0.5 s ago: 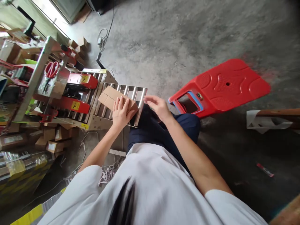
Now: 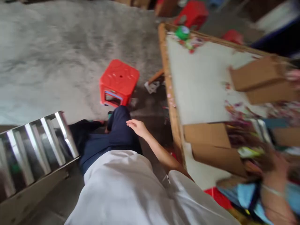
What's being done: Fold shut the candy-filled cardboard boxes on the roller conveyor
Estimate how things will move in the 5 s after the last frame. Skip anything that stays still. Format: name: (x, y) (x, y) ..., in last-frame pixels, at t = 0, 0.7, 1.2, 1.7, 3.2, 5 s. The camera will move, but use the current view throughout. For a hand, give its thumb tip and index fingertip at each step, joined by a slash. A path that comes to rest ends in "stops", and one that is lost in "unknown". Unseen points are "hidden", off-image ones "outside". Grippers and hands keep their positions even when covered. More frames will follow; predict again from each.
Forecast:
candy-filled cardboard box: (209, 136) (220, 132) (136, 111) (1, 172) (37, 161) hidden
right hand: (130, 123)/(126, 123) (223, 128)/(230, 129) (143, 146)/(140, 152) (41, 164)/(46, 167) (20, 162)/(5, 149) unknown

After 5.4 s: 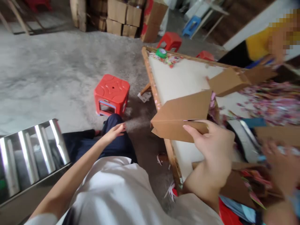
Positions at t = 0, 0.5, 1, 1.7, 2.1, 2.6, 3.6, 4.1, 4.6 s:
candy-filled cardboard box: (184, 117) (33, 137) outside (3, 171) (13, 169) (24, 168) (26, 166) (14, 172) outside
left hand: (123, 123)/(127, 123) (26, 152)/(50, 137) outside outside outside outside outside outside (52, 163)/(23, 154)
right hand: (187, 125)/(189, 123) (51, 163)/(53, 166) outside/(4, 180) outside (1, 182)/outside unknown

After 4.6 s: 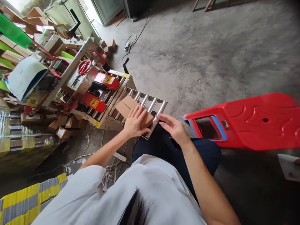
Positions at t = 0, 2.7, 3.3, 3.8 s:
left hand: (151, 130)/(146, 109) (124, 99)/(125, 97) (125, 95)/(125, 93) (129, 94)/(127, 101)
right hand: (159, 125)/(155, 117) (149, 123)/(148, 127) (132, 113)/(135, 111) (136, 111)/(135, 109)

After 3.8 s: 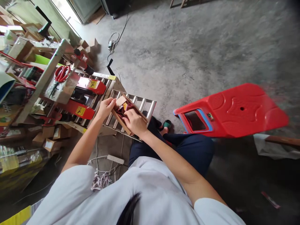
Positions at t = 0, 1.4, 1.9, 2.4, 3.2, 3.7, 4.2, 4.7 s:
candy-filled cardboard box: hidden hidden hidden hidden hidden (260, 169) (122, 112) (128, 113)
left hand: (116, 100)/(115, 107) (147, 134)/(139, 113) unknown
right hand: (125, 117)/(124, 115) (150, 114)/(149, 105) (195, 141)/(190, 138) unknown

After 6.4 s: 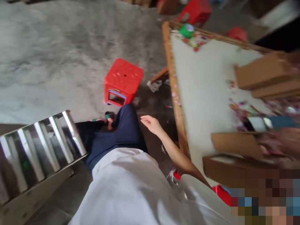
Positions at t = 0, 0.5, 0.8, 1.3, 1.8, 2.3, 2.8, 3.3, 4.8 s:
candy-filled cardboard box: (237, 145) (251, 148) (220, 137) (160, 117) (23, 167) (35, 163) (36, 165) (16, 173) hidden
cardboard box of red candy packets: (234, 174) (234, 174) (234, 174) (234, 174) hidden hidden hidden hidden (249, 180)
right hand: (143, 121)/(140, 118) (241, 148)/(263, 150) unknown

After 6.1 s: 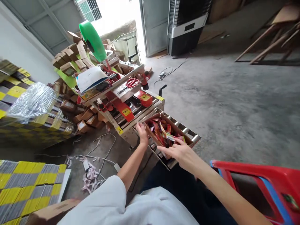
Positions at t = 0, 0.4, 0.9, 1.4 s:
right hand: (176, 152)/(158, 147) (164, 139)/(161, 129) (159, 135)/(163, 135) (158, 136)/(157, 136)

